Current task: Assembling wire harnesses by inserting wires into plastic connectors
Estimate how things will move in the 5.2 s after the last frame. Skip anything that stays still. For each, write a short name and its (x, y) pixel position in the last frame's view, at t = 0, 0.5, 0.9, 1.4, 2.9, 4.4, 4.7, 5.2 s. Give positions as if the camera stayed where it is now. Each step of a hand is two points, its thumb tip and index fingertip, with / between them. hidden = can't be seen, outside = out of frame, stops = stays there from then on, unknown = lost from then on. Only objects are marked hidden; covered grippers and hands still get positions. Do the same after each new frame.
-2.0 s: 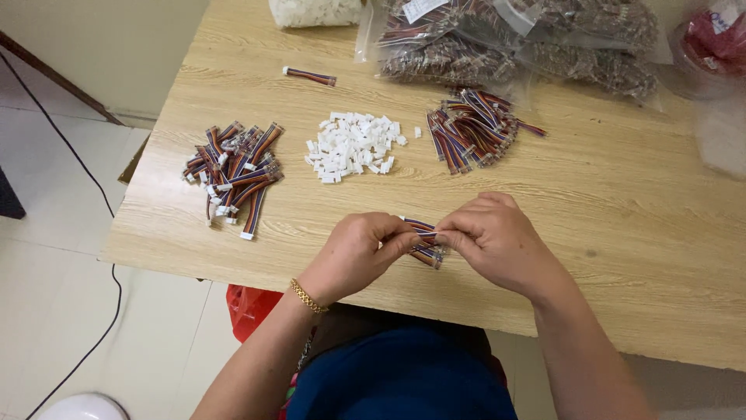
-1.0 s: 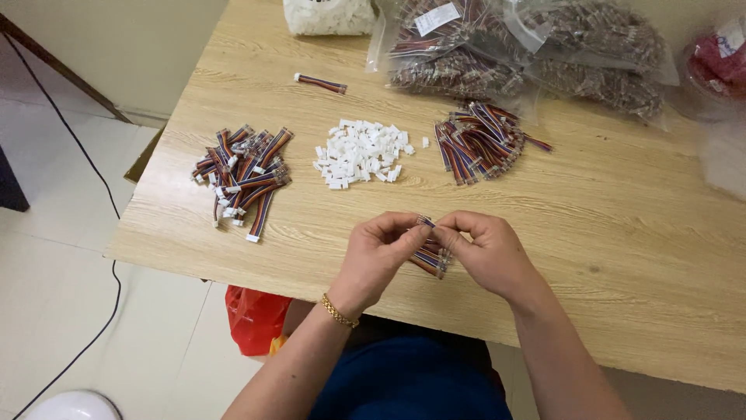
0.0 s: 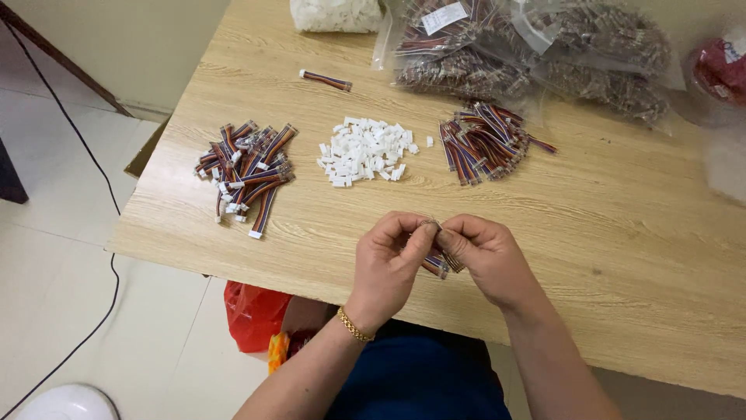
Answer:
multicolored ribbon wire: (442, 243) (439, 237) (438, 237) (439, 238) (465, 192) (446, 271) (440, 271) (437, 264)
small white plastic connector: (429, 141) (429, 141) (429, 141) (429, 141) hidden (417, 248) (414, 252) (409, 250)
left hand: (439, 231)/(442, 232) (427, 234)/(428, 229) (424, 233)/(427, 228) (420, 229)/(423, 227) (430, 139)/(434, 143) (411, 248)/(418, 235) (406, 251)/(414, 239) (399, 244)/(413, 235)
right hand: (437, 230)/(435, 243) (436, 233)/(431, 240) (434, 232)/(428, 241) (434, 235)/(430, 246) (456, 181)/(453, 192) (439, 273)/(442, 284) (434, 272)/(436, 284) (431, 264)/(433, 275)

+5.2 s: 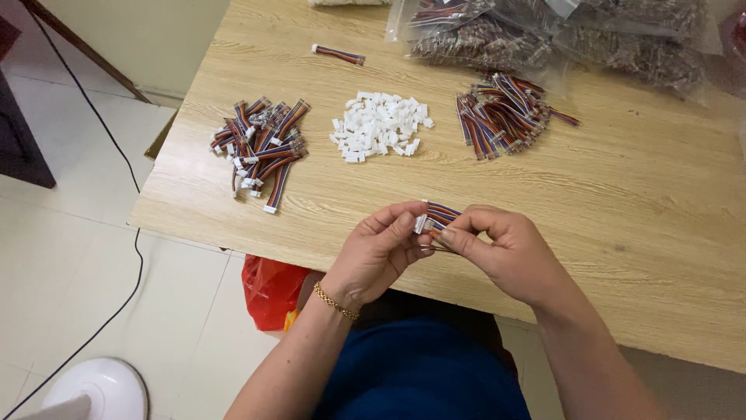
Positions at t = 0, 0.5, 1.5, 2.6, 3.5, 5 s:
right hand: (443, 236)/(445, 247) (439, 236)/(439, 247) (440, 233)/(444, 244) (438, 232)/(446, 245) (436, 226)/(439, 236) (441, 225)/(436, 226)

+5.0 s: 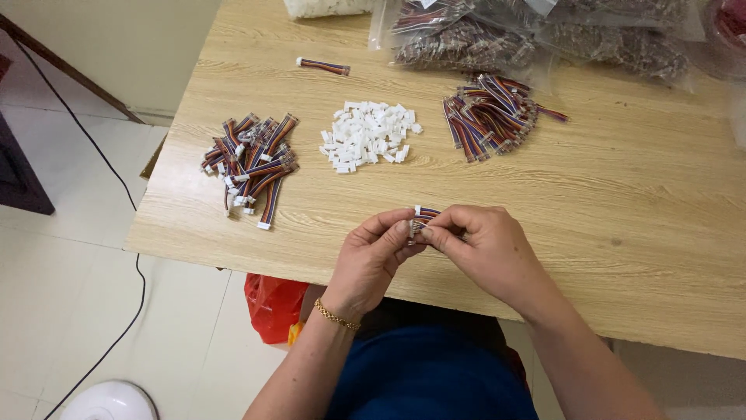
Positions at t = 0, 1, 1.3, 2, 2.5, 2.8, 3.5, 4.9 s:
left hand: (405, 222)/(413, 210) (407, 224)/(415, 212) (408, 223)/(416, 209) (403, 224)/(413, 214) (405, 225)/(412, 215) (407, 228)/(414, 218) (417, 225)/(421, 211) (421, 221)/(425, 210)
right hand: (431, 233)/(427, 234) (429, 236)/(430, 240) (432, 231)/(431, 236) (429, 233)/(434, 242) (429, 237)/(434, 244) (434, 235)/(440, 243) (433, 235)/(440, 244) (439, 229)/(446, 242)

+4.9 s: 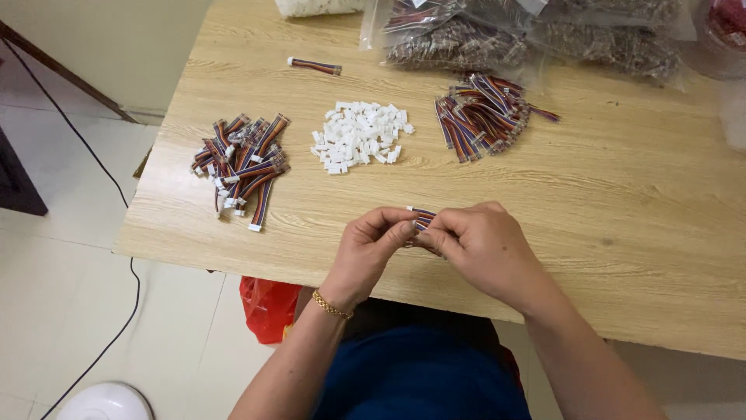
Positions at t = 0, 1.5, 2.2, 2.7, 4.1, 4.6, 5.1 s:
multicolored ribbon wire: (434, 231) (429, 187) (432, 189) (431, 204) (431, 227) (436, 224) (438, 226)
small white plastic connector: (414, 226) (398, 173) (409, 169) (412, 188) (410, 211) (412, 220) (415, 221)
left hand: (411, 223)/(416, 212) (360, 165)/(378, 154) (401, 192)/(405, 198) (421, 204)/(423, 206) (412, 211)/(417, 194) (411, 222)/(419, 209) (412, 223)/(422, 210)
right hand: (428, 231)/(436, 245) (450, 200)/(445, 211) (449, 209)/(443, 220) (430, 212)/(427, 211) (418, 245)/(424, 254) (430, 238)/(432, 243) (434, 237)/(437, 246)

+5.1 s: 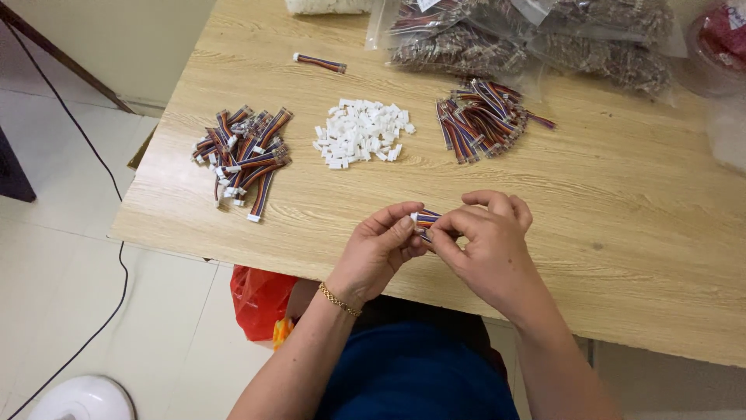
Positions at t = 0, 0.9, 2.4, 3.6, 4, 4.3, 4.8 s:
multicolored ribbon wire: (436, 222) (437, 220) (432, 215) (431, 210) (432, 215) (420, 208) (424, 198)
small white plastic connector: (414, 217) (415, 216) (411, 211) (411, 207) (410, 212) (396, 203) (394, 190)
left hand: (410, 219)/(421, 206) (412, 216)/(422, 205) (413, 214)/(417, 199) (415, 210)/(419, 194) (413, 215)/(418, 199) (397, 207)/(400, 192) (392, 213)/(391, 194)
right hand: (432, 232)/(435, 240) (435, 228)/(438, 238) (426, 225)/(427, 233) (425, 216)/(429, 220) (424, 219)/(431, 225) (424, 205)/(424, 206) (464, 144)/(485, 131)

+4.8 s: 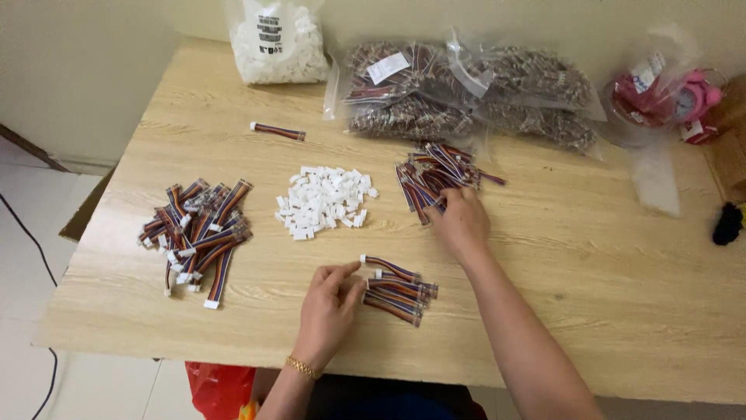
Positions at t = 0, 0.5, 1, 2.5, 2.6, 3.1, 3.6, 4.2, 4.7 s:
multicolored ribbon wire: hidden (434, 170) (401, 260) (410, 313) (406, 320) (402, 341) (407, 333) (417, 321) (408, 308)
left hand: (362, 284)/(360, 264) (362, 284)/(364, 264) (396, 271)/(402, 258) (394, 320)/(396, 336) (398, 326)/(398, 342) (393, 344)/(389, 358) (401, 326)/(400, 347) (375, 290)/(392, 305) (398, 294)/(403, 296)
right hand: (426, 206)/(445, 192) (454, 177)/(453, 173) (415, 260)/(414, 248) (432, 296)/(420, 269) (422, 311)/(409, 301) (402, 346)/(411, 355) (412, 336)/(418, 346) (406, 313)/(408, 322) (399, 315)/(404, 323)

